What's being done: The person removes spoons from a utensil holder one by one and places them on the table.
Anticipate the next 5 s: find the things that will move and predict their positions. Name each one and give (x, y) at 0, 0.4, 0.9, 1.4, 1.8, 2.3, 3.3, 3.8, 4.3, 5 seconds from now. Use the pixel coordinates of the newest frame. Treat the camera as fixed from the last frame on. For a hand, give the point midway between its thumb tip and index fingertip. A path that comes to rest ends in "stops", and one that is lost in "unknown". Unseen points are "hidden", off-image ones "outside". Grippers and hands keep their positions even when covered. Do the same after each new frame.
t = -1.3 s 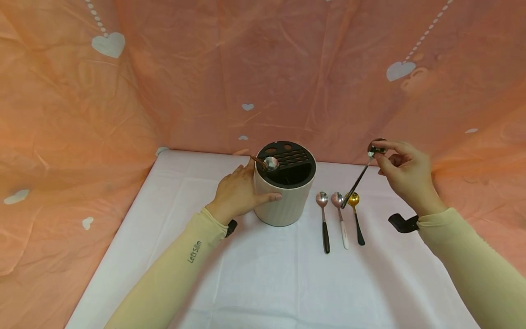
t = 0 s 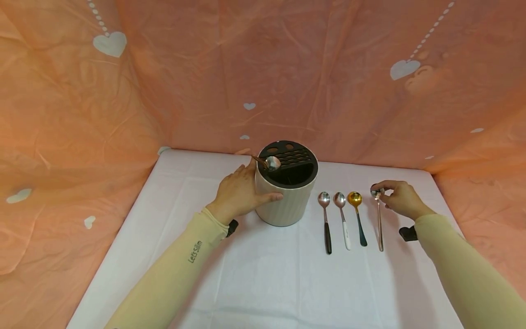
long bronze-gold spoon: (260, 160) (260, 160) (260, 160) (260, 160) (260, 160) (260, 160) (260, 160) (260, 160) (269, 162) (282, 164)
right hand: (373, 194) (367, 195) (365, 198) (365, 200) (372, 198) (375, 189) (307, 160) (260, 160) (255, 165) (281, 161)

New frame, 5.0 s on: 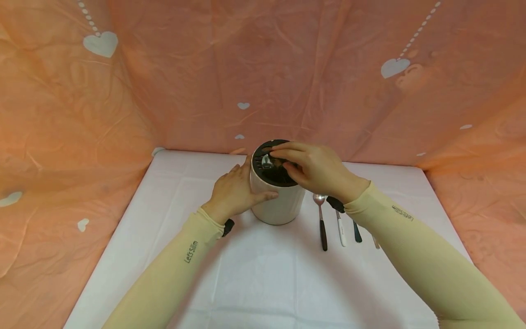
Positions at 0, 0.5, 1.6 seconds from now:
long bronze-gold spoon: (276, 163) (294, 162) (294, 161)
right hand: (276, 159) (298, 157) (293, 154)

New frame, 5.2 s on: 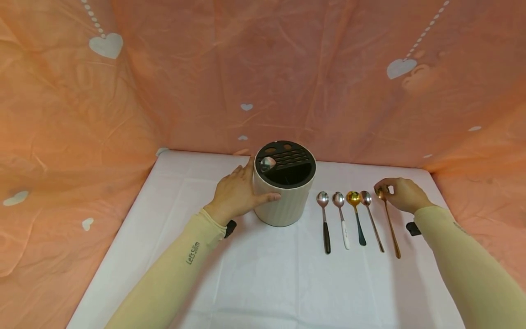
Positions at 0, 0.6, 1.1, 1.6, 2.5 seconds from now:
right hand: (376, 193) (373, 197) (377, 198) (379, 197) (359, 168)

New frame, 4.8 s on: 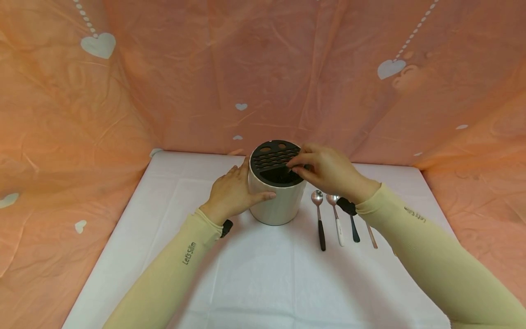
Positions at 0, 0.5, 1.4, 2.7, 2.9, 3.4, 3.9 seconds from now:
spoon with white patterned handle: (292, 168) (291, 165) (292, 174) (292, 167) (293, 167) (289, 170) (309, 149)
right hand: (289, 170) (293, 168) (292, 173) (292, 168) (292, 168) (298, 157) (336, 123)

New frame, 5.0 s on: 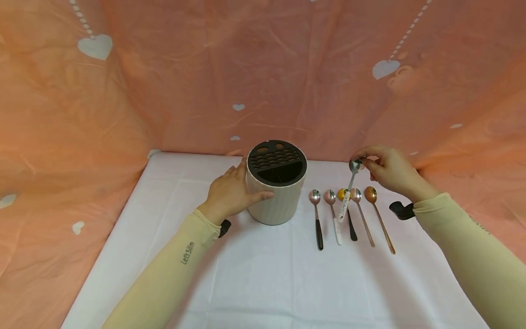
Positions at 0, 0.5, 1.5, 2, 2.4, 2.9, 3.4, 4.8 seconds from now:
spoon with white patterned handle: (349, 189) (371, 204) (400, 214) (394, 216) (393, 220) stops
right hand: (354, 160) (370, 176) (392, 194) (386, 195) (387, 198) (386, 196) (384, 198) (375, 193)

